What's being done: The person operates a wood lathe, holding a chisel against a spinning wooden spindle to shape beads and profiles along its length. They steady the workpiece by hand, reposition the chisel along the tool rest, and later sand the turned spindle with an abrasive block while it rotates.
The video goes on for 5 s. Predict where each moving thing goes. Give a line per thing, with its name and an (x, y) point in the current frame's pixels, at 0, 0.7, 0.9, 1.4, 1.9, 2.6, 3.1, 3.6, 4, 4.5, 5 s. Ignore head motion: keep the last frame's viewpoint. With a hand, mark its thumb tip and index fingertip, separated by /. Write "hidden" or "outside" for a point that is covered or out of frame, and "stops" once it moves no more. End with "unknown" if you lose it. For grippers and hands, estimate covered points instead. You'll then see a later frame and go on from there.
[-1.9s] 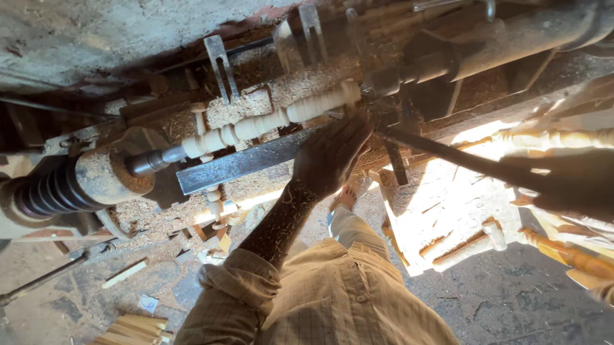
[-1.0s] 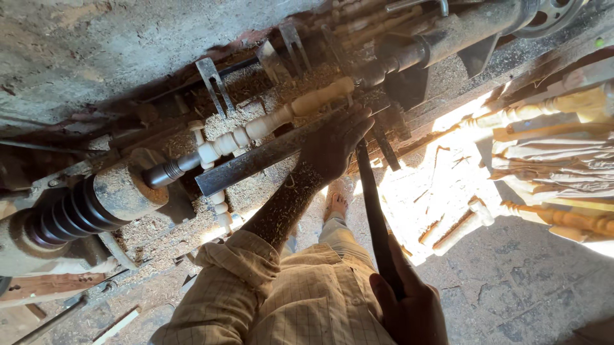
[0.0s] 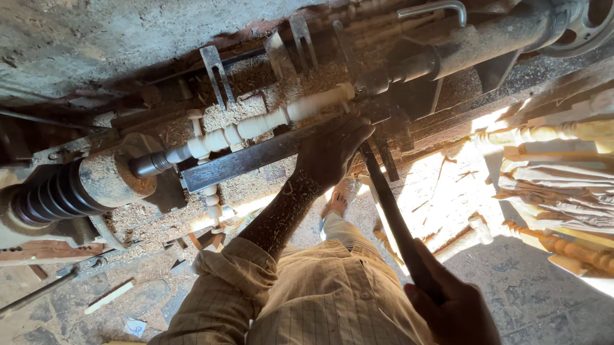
long dark metal turning chisel: (389, 203) (432, 158) (395, 193) (393, 197) (377, 203) (362, 221) (422, 180) (401, 189) (371, 215) (352, 210) (415, 183)
left hand: (362, 140)/(371, 128) (369, 134)/(362, 116) (354, 136)/(365, 121) (342, 141)/(355, 132) (329, 146)/(346, 130) (351, 144)/(352, 139) (345, 136)/(355, 126) (342, 139)/(352, 127) (345, 146)/(353, 131) (355, 135)/(365, 120) (358, 137)/(365, 128)
right hand: (405, 285)/(419, 240) (487, 219)/(475, 186) (421, 267)/(424, 225) (431, 278)/(436, 234) (409, 288)/(420, 241) (356, 295)/(383, 252) (477, 243)/(470, 196) (456, 265)/(458, 222) (390, 306)/(410, 267) (333, 284)/(368, 248) (465, 257)/(465, 212)

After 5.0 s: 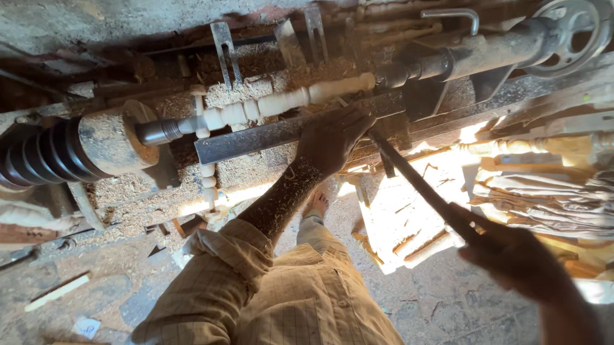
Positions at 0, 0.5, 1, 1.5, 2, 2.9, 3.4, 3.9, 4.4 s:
long dark metal turning chisel: (414, 178) (397, 197) (367, 204) (437, 179) (389, 195) (364, 202) (403, 186) (423, 161) (409, 167)
left hand: (364, 130)/(372, 122) (360, 134)/(377, 121) (373, 134)/(378, 123) (369, 130)/(380, 116) (355, 132)/(376, 116) (370, 127)/(379, 113) (365, 123)/(376, 113) (343, 119)/(356, 104) (338, 122)/(346, 109)
right hand: (457, 249)/(455, 209) (424, 275)/(434, 237) (355, 282)/(383, 246) (474, 251)/(472, 214) (402, 275)/(419, 237) (348, 270)/(380, 240) (430, 261)/(433, 218) (467, 210)/(452, 169) (452, 213)/(443, 179)

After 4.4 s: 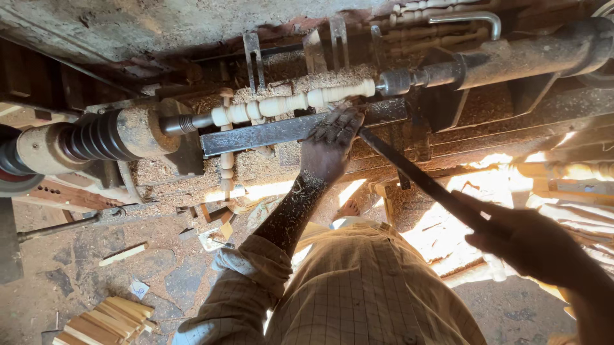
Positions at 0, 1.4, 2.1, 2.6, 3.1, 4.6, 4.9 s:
long dark metal turning chisel: (422, 180) (423, 192) (393, 207) (433, 192) (445, 164) (435, 189) (397, 204)
left hand: (353, 128)/(360, 116) (364, 130)/(374, 121) (372, 140)/(380, 131) (373, 130)/(385, 126) (359, 119)/(371, 106) (372, 131)/(374, 118) (372, 136)/(378, 125)
right hand: (467, 235)/(465, 197) (468, 268)/(475, 228) (390, 294)/(420, 261) (473, 272)/(481, 228) (505, 213)/(489, 170) (480, 256)/(484, 219) (410, 290)/(434, 252)

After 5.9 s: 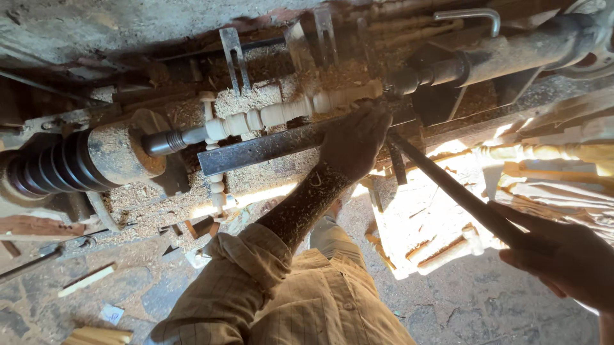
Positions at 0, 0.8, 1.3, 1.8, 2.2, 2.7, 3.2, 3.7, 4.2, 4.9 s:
long dark metal turning chisel: (446, 184) (382, 210) (409, 180) (409, 198) (363, 220) (411, 203) (435, 176) (382, 208) (404, 209) (434, 163)
left hand: (383, 128)/(386, 116) (360, 138)/(371, 134) (353, 130)/(361, 122) (368, 125)/(385, 116) (347, 132)/(360, 126) (348, 136)/(361, 125) (359, 122)/(371, 112) (371, 135)/(376, 126) (355, 140)/(368, 131) (344, 135)/(356, 115)
right hand: (497, 252)/(498, 213) (383, 297)/(403, 245) (472, 251)/(451, 199) (451, 287)/(445, 231) (366, 311)/(375, 248) (449, 278)/(449, 230) (500, 240)/(488, 203) (387, 302)/(408, 254) (434, 301)/(445, 251) (496, 216)/(474, 173)

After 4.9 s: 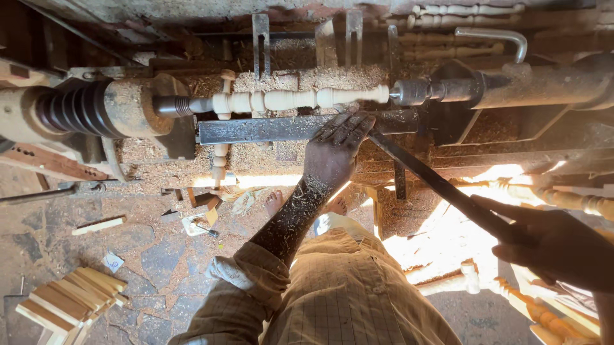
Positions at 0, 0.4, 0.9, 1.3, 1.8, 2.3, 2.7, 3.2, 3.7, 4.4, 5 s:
long dark metal turning chisel: (438, 183) (447, 196) (376, 215) (382, 224) (401, 223) (326, 150) (310, 158) stops
wide flat chisel with blue handle: hidden hidden (423, 140) (423, 140) (423, 140) (423, 140) (423, 140) (425, 155) (377, 208) (240, 197) (230, 183)
left hand: (353, 138)/(369, 120) (371, 128)/(387, 117) (374, 138)/(382, 132) (364, 140)/(372, 132) (334, 180)/(348, 160) (255, 263)/(248, 250) (237, 297)/(233, 293) (231, 258)/(229, 251) (238, 206)/(231, 188) (246, 178)/(253, 154) (250, 171)/(253, 146)
right hand: (493, 252)/(481, 204) (483, 268)/(485, 222) (364, 300)/(398, 255) (381, 303)/(411, 262) (453, 313)/(453, 262) (315, 169)/(320, 150) (390, 168)/(406, 142) (414, 166)/(408, 167) (386, 258)/(391, 238) (260, 252)/(284, 209) (245, 241)/(276, 204)

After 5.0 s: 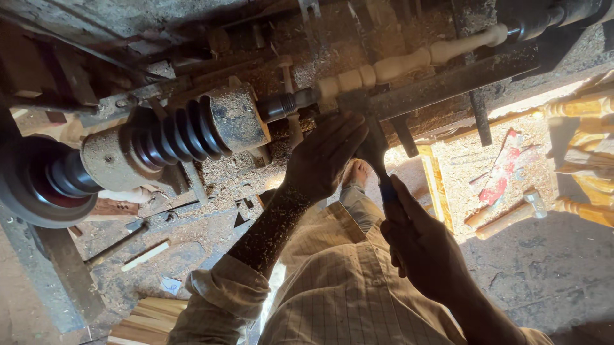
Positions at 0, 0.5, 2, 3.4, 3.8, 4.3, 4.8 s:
wide flat chisel with blue handle: (380, 168) (378, 157) (405, 180) (391, 174) (382, 170) (388, 167) (420, 148)
left hand: (358, 153)/(363, 126) (357, 170)/(364, 148) (373, 200)/(336, 142) (355, 157)/(376, 134) (348, 150)/(365, 122) (362, 151)/(367, 125) (372, 144)/(377, 113)
right hand: (386, 224)/(394, 180) (380, 197)/(391, 179) (440, 141)/(461, 147) (398, 214)/(387, 197) (388, 232)/(389, 180) (400, 222)/(397, 176) (453, 193)/(426, 155)

